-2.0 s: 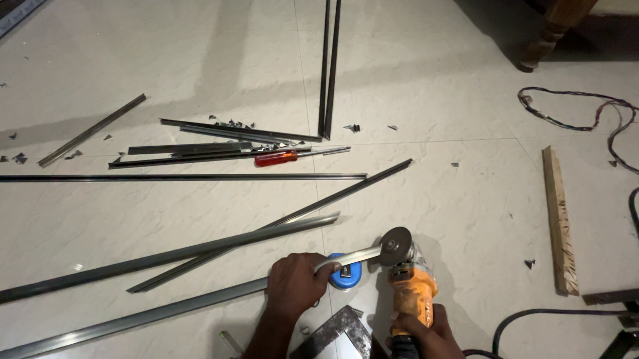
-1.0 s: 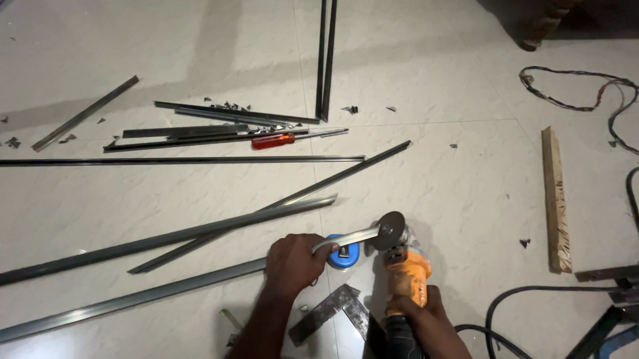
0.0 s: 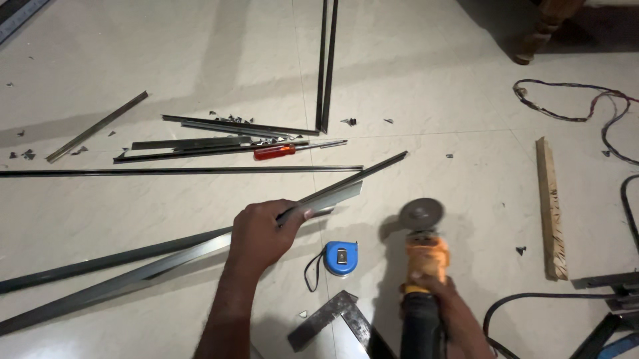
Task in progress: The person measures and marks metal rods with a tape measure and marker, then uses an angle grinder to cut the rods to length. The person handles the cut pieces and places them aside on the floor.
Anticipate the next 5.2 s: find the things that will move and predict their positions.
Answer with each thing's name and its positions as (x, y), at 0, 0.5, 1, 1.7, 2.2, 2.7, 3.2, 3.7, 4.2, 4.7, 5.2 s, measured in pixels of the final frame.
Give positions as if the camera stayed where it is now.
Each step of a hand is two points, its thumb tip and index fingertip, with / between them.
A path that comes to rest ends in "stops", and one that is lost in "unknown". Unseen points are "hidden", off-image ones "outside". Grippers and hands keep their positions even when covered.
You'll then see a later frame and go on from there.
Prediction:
orange angle grinder: (426, 267) (431, 261) (434, 262) (421, 264) (424, 262) (430, 254) (425, 254) (428, 252) stops
shorter mitred metal rod: (180, 258) (182, 271) (185, 238) (187, 271) (177, 268) stops
long grey metal rod: (150, 251) (150, 251) (150, 251) (150, 251) (150, 251) (150, 251) (150, 251) (150, 251) (117, 242) (82, 241) (77, 238)
left hand: (309, 211)/(300, 211) (322, 239)/(311, 226) (320, 233)/(313, 219) (318, 246)/(311, 234) (332, 247)/(336, 232) (412, 349)/(435, 316) (405, 323)/(424, 287) (267, 224)/(261, 207) (259, 224)/(266, 213) (243, 210)/(244, 204) (250, 209)/(253, 200)
right hand: (412, 275)/(416, 271) (417, 273)/(420, 262) (423, 275)/(422, 264) (409, 275)/(410, 270) (413, 271)/(411, 265) (425, 260)/(410, 265) (425, 259)/(409, 266) (431, 258)/(419, 256) (430, 258)/(418, 261) (414, 265)/(429, 274) (428, 279)/(428, 258)

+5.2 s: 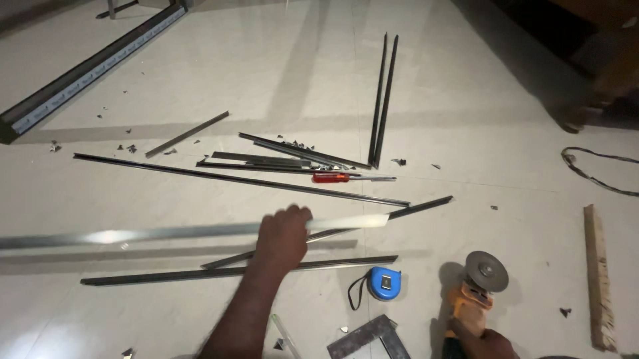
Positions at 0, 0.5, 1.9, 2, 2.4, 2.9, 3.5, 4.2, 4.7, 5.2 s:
shorter mitred metal rod: (235, 271) (242, 271) (256, 345) (256, 344) (229, 291) (236, 246) (225, 231) (219, 231) (224, 250) (218, 277)
long grey metal rod: (190, 231) (177, 211) (215, 281) (214, 281) (207, 273) (203, 271) (188, 279) (185, 278) (188, 280) (194, 284)
left hand: (303, 233)/(307, 225) (313, 211)/(318, 199) (311, 281)/(316, 272) (312, 286)/(318, 271) (346, 273)/(331, 272) (329, 259)/(337, 238) (307, 240)/(303, 232) (300, 239)/(297, 230) (306, 258)/(299, 254) (297, 279)/(288, 283)
right hand: (462, 340)/(464, 317) (337, 271)/(337, 255) (346, 355)/(338, 347) (339, 356)/(334, 344) (325, 308)/(321, 290) (356, 257)/(355, 229) (397, 268)/(394, 265) (393, 265)/(391, 267) (401, 268)/(396, 275) (400, 269)/(393, 272)

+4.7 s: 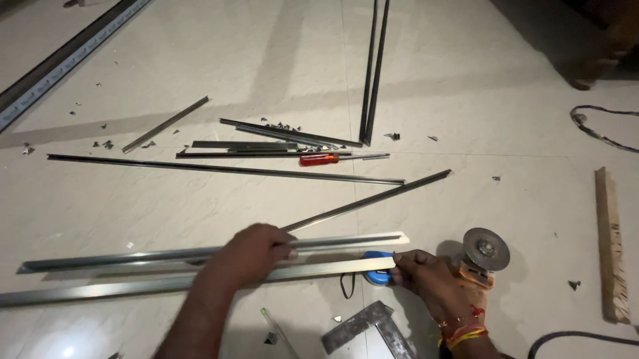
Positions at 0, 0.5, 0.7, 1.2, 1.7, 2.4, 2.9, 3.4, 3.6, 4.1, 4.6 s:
shorter mitred metal rod: (210, 253) (208, 279) (204, 280) (204, 281) (205, 280) (205, 280) (202, 281) (210, 279) (210, 280) (210, 279) (217, 280)
long grey metal rod: (180, 283) (187, 286) (187, 287) (190, 287) (186, 286) (185, 286) (181, 287) (192, 285) (193, 287) (164, 290) (207, 288)
left hand: (296, 254)/(290, 250) (290, 275)/(282, 279) (285, 279)/(278, 279) (282, 282)/(274, 279) (281, 279)/(275, 277) (285, 279)/(277, 278) (278, 283)/(276, 277) (183, 295)/(184, 288) (182, 295)/(180, 291) (278, 265)/(267, 260) (362, 277)/(359, 268)
right hand: (399, 255)/(394, 263) (398, 256)/(392, 260) (393, 256)/(389, 261) (392, 255)/(388, 261) (384, 271)/(382, 251) (385, 268)/(380, 255) (386, 268)/(381, 254) (387, 268)/(383, 255) (388, 270)/(383, 256) (387, 269)/(382, 256) (391, 272)/(386, 254)

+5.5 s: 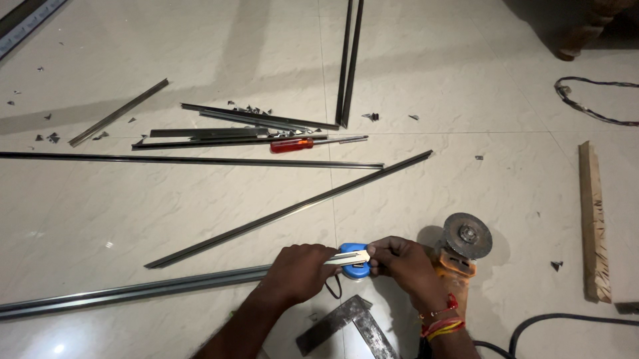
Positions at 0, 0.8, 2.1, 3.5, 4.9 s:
long grey metal rod: (175, 290) (161, 293) stops
right hand: (371, 248)/(367, 254) (288, 337)/(283, 331) (379, 259)/(376, 249) (376, 256)/(371, 248) (384, 264)/(381, 262)

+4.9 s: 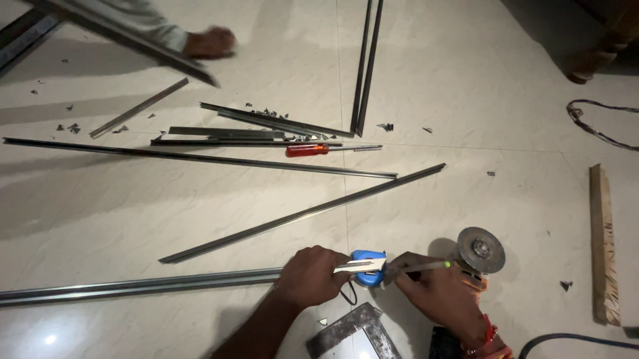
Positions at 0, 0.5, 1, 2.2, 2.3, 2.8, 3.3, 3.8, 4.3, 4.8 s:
orange angle grinder: (472, 282) (472, 282) (472, 282) (472, 282) (472, 282) (462, 294) (479, 298) (471, 286) (479, 277) (492, 266)
shorter mitred metal rod: (188, 280) (188, 280) (187, 281) (169, 197) (165, 200) (170, 185) stops
long grey metal rod: (180, 286) (178, 286) (177, 287) (188, 290) (188, 290) (185, 277) (182, 276) (182, 276) (182, 276) (184, 270)
green-tipped marker pen: (417, 267) (418, 265) (419, 261) (346, 312) (333, 325) hidden hidden hidden hidden hidden
left hand: (351, 277)/(349, 270) (351, 278)/(350, 269) (350, 278)/(349, 271) (302, 225)/(309, 215) (300, 222)/(308, 201) (332, 274)/(328, 262) outside/(453, 310) (443, 357)/(459, 309) (437, 352)/(456, 307) (361, 261)/(343, 242)
right hand: (395, 271)/(392, 269) (390, 268)/(382, 260) (392, 267)/(389, 264) (361, 338)/(367, 336) (363, 339)/(363, 334) (441, 294)/(461, 294) (455, 272)/(438, 282) (456, 270)/(437, 279) (463, 264)/(439, 273) (477, 265)/(462, 271)

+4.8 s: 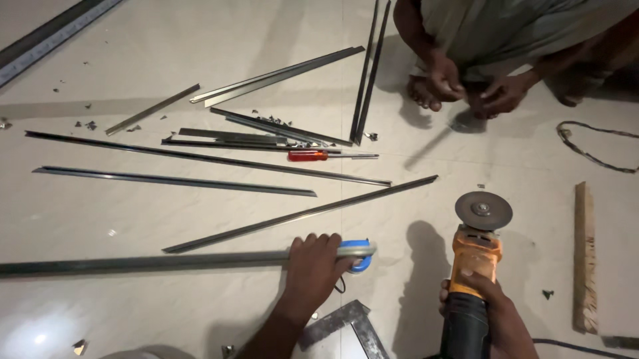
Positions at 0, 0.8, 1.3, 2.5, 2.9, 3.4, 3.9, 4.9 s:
orange angle grinder: (473, 267) (451, 268) (448, 266) (402, 274) (388, 276) (386, 277) (386, 276) (381, 274)
long grey metal rod: (185, 262) (162, 259) (167, 251) (157, 259) stops
left hand: (354, 264)/(338, 246) (319, 257)/(306, 255) (318, 254)/(312, 262) (333, 272)/(317, 268) stops
right hand: (465, 273)/(451, 278) (443, 280)/(443, 266) (436, 277)/(440, 270) (409, 305)/(427, 286) (394, 301)/(416, 284) (396, 303)/(417, 283) (393, 302)/(413, 283) (390, 301)/(410, 280)

